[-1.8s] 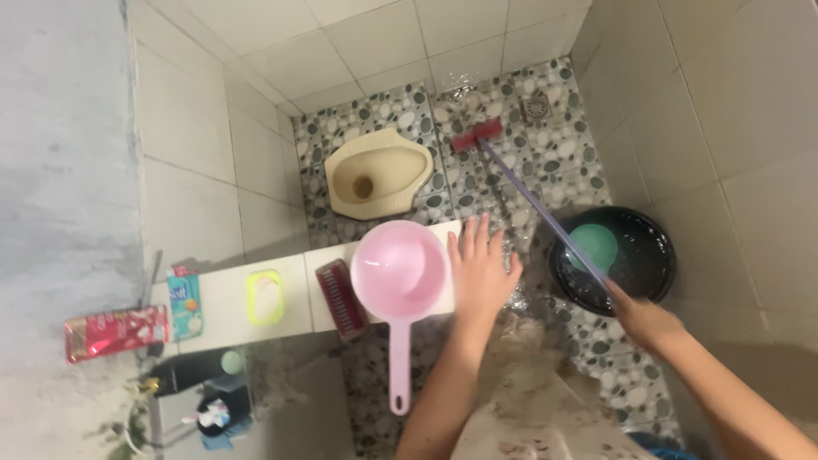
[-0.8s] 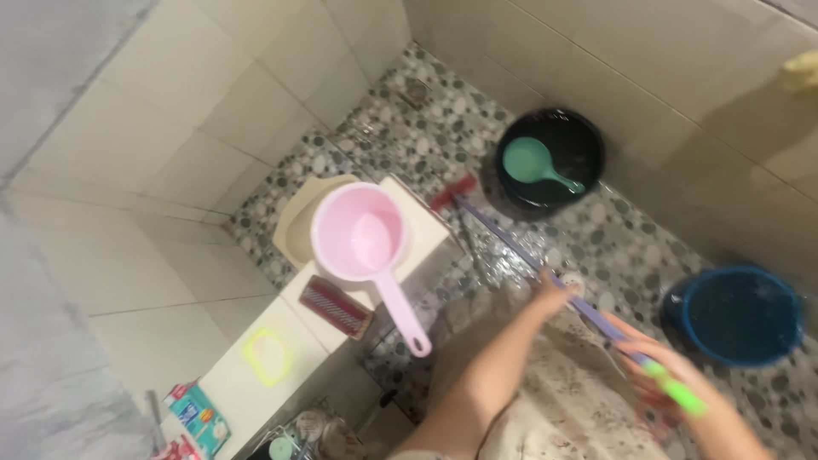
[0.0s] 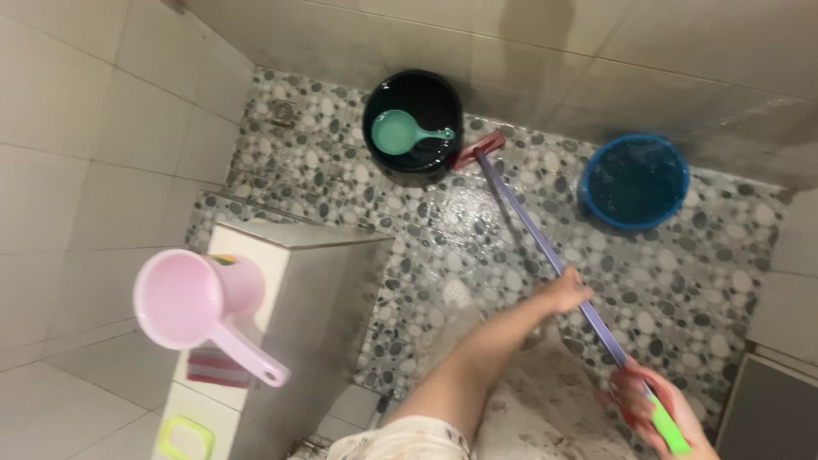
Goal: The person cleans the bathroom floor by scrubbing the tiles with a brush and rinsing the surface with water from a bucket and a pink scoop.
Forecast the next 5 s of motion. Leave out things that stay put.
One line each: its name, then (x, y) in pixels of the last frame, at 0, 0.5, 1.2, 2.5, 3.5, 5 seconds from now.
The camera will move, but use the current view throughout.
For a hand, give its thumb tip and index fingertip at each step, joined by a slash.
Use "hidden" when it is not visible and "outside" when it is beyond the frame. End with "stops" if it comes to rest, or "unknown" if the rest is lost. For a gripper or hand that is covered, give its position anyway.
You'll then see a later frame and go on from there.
long-handled scrub brush with red head and purple pole: (547, 250) (633, 277) (595, 313) (566, 365) (576, 322) (650, 242)
left hand: (593, 292)/(576, 279) (690, 331)/(662, 317) (631, 329)/(614, 323) (605, 350)/(594, 341) (608, 290)/(613, 291) outside
right hand: (638, 361)/(641, 373) (756, 399)/(735, 378) (736, 408)/(692, 374) (722, 420)/(677, 396) (714, 315)/(681, 302) (795, 126)/(712, 166)

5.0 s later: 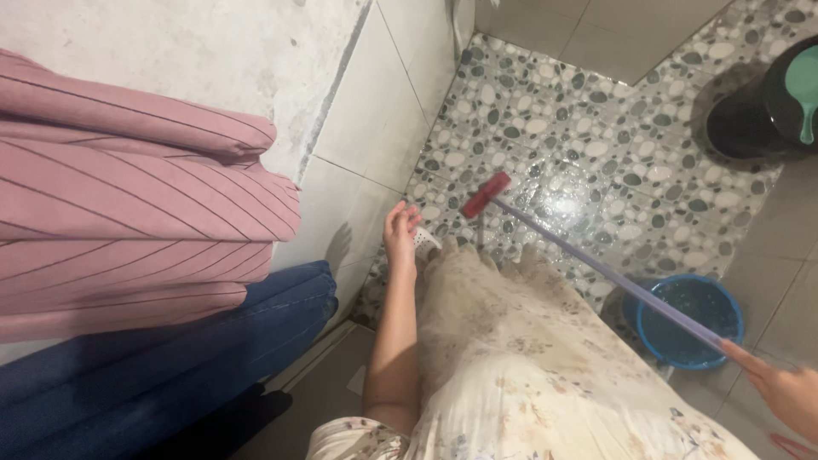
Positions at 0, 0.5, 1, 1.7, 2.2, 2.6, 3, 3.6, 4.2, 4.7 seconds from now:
long-handled scrub brush with red head and purple pole: (607, 272) (581, 265) (593, 269) (615, 224) (587, 154) (594, 210) (537, 125) (539, 205) (532, 200) (546, 181)
left hand: (403, 213)/(404, 203) (402, 215)/(403, 203) (432, 206)/(434, 193) (457, 195)/(458, 183) (452, 196)/(453, 187) (451, 145)/(455, 136) (471, 56)/(479, 53) (497, 58)/(507, 60) (502, 50)/(512, 53) (497, 52)/(506, 55)
right hand: (737, 389)/(702, 326) (711, 366)/(684, 315) (738, 402)/(701, 330) (683, 338)/(682, 306) (640, 241)/(638, 216) (654, 331)/(655, 300) (538, 214)/(546, 194) (481, 319)/(508, 296) (450, 307)/(494, 283) (476, 278)/(500, 265)

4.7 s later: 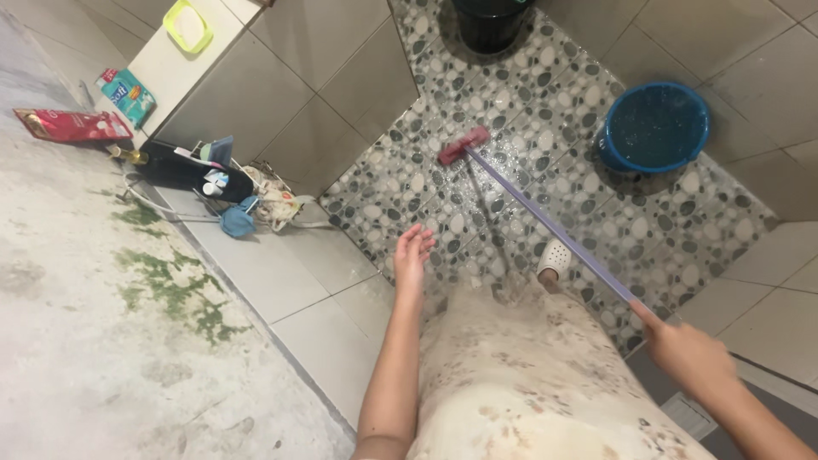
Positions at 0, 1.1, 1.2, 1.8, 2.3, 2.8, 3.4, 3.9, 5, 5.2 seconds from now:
long-handled scrub brush with red head and purple pole: (552, 226) (540, 226) (582, 258) (569, 191) (583, 152) (608, 215) (598, 277) (561, 215) (477, 200) (491, 166)
left hand: (417, 237)/(419, 227) (412, 245)/(413, 235) (412, 246)/(413, 235) (406, 249)/(408, 238) (405, 250)/(408, 239) (405, 242)/(407, 231) (430, 237)/(433, 228) (424, 233)/(428, 223) (476, 287)/(469, 276) (484, 333)/(474, 322)
right hand: (649, 337)/(636, 303) (643, 333)/(628, 298) (700, 387)/(686, 351) (640, 296)/(631, 266) (627, 246)/(621, 227) (646, 322)/(647, 296) (655, 401)/(648, 368) (618, 351)/(607, 291) (611, 190)/(564, 180) (602, 108)/(599, 100)

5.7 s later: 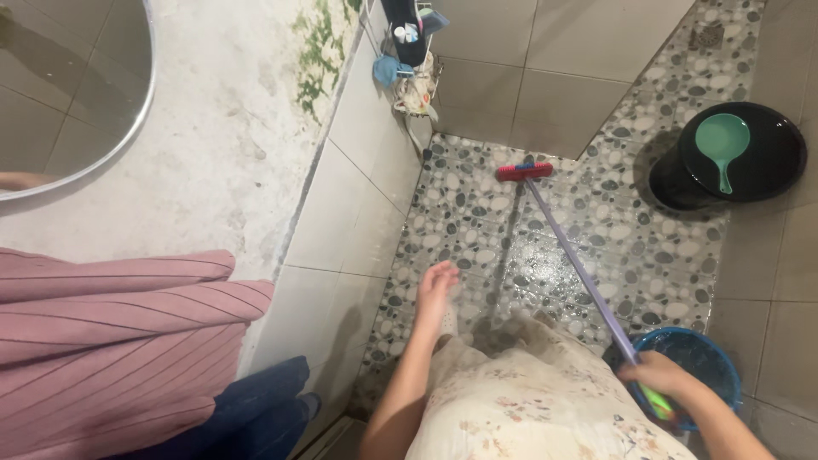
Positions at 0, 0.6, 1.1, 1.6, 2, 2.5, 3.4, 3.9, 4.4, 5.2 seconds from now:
long-handled scrub brush with red head and purple pole: (582, 271) (514, 209) (509, 200) (563, 185) (546, 187) (585, 167) (505, 167) (525, 172) (546, 198) (550, 233)
left hand: (446, 273)/(450, 262) (503, 242)/(514, 239) (537, 227)/(537, 234) (605, 235)/(600, 249) (579, 227)/(576, 244) (639, 225)/(642, 240) (536, 189)/(539, 198) (570, 218)/(569, 227) (561, 223)/(573, 225) (587, 288)/(587, 287)
right hand: (618, 378)/(626, 375) (515, 235)/(510, 242) (513, 231)/(507, 236) (592, 253)/(577, 252) (557, 246)/(557, 255) (661, 263)/(639, 256) (533, 197)/(525, 207) (578, 233)/(559, 228) (575, 272)/(565, 266) (609, 365)/(616, 334)

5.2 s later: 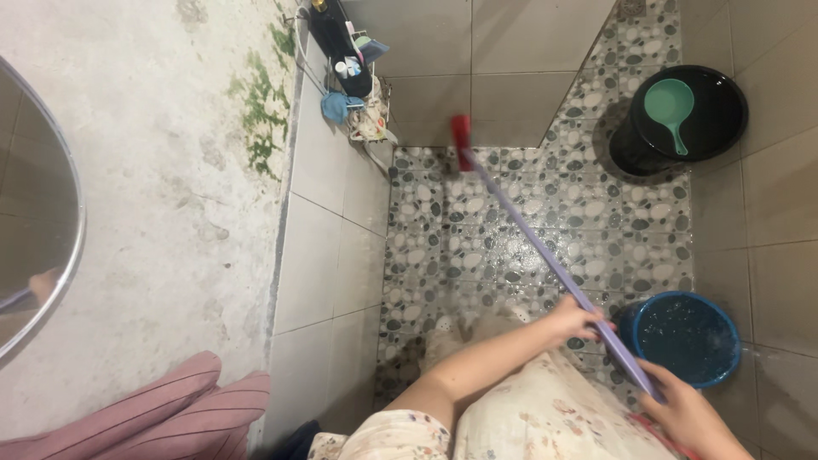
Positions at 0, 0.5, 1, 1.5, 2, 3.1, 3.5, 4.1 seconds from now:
long-handled scrub brush with red head and purple pole: (552, 262) (498, 255) (547, 236) (470, 229) (470, 173) (564, 212) (542, 224) (594, 234)
left hand: (600, 313)/(598, 311) (549, 299)/(548, 290) (556, 267)/(549, 246) (418, 311)/(421, 287) (366, 339)/(369, 314) (388, 286)/(399, 265) (369, 326)/(379, 305) (406, 273)/(415, 251)
right hand: (639, 395)/(639, 360) (585, 375)/(582, 342) (661, 341)/(649, 307) (492, 259)/(492, 262) (556, 184)/(553, 185) (672, 267)/(655, 274) (585, 259)/(574, 257) (639, 270)/(641, 283)

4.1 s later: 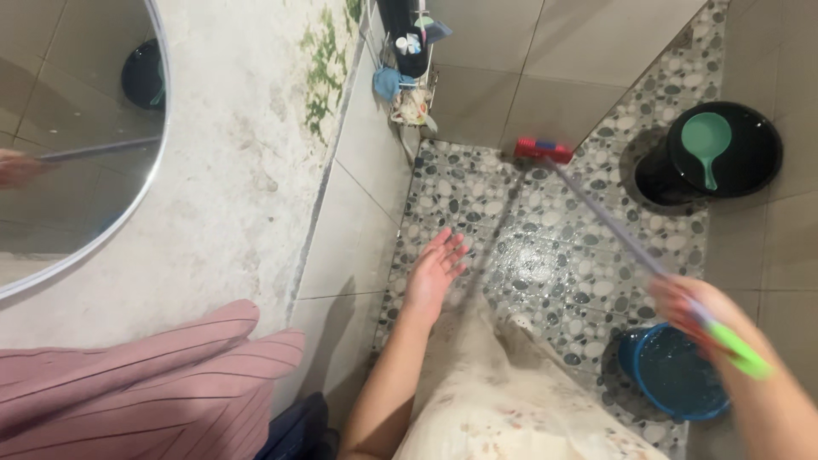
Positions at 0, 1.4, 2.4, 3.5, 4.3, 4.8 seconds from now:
long-handled scrub brush with red head and purple pole: (626, 239) (572, 211) (546, 268) (557, 236) (544, 300) (499, 269)
left hand: (439, 248)/(447, 229) (381, 309)/(387, 290) (400, 290)/(408, 272) (612, 258)/(625, 264) (456, 280)/(469, 274) (440, 282)/(454, 272)
right hand: (666, 280)/(669, 292) (574, 228)/(574, 231) (580, 334)/(586, 302) (719, 348)/(687, 333) (611, 408)/(604, 368) (584, 339)/(572, 314)

